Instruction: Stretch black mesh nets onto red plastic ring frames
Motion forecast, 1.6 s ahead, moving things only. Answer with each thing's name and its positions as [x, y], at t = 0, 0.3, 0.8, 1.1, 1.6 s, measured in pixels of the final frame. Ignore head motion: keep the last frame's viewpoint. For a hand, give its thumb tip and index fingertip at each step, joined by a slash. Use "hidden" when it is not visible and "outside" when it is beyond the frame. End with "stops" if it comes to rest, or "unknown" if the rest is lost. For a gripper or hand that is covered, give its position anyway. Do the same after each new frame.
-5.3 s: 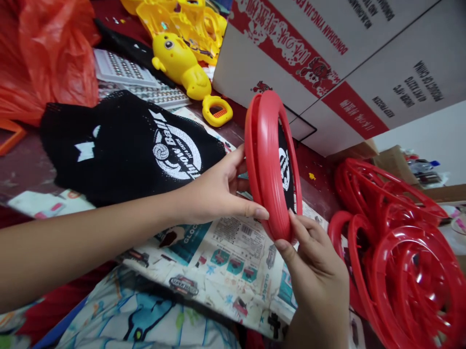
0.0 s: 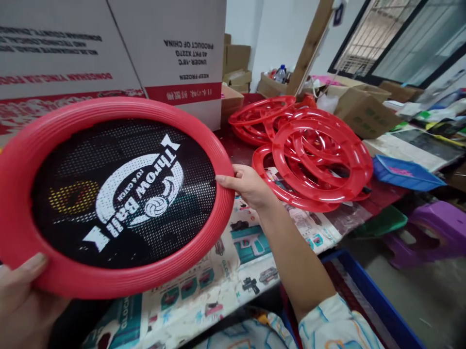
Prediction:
red ring frame with black mesh net: [120, 194] [91, 191] [144, 217] [136, 230] [131, 241]
right hand: [214, 179]/[214, 177] [223, 188]/[224, 167] [188, 223]/[198, 205] [196, 215]/[211, 215] [151, 277]/[173, 214]

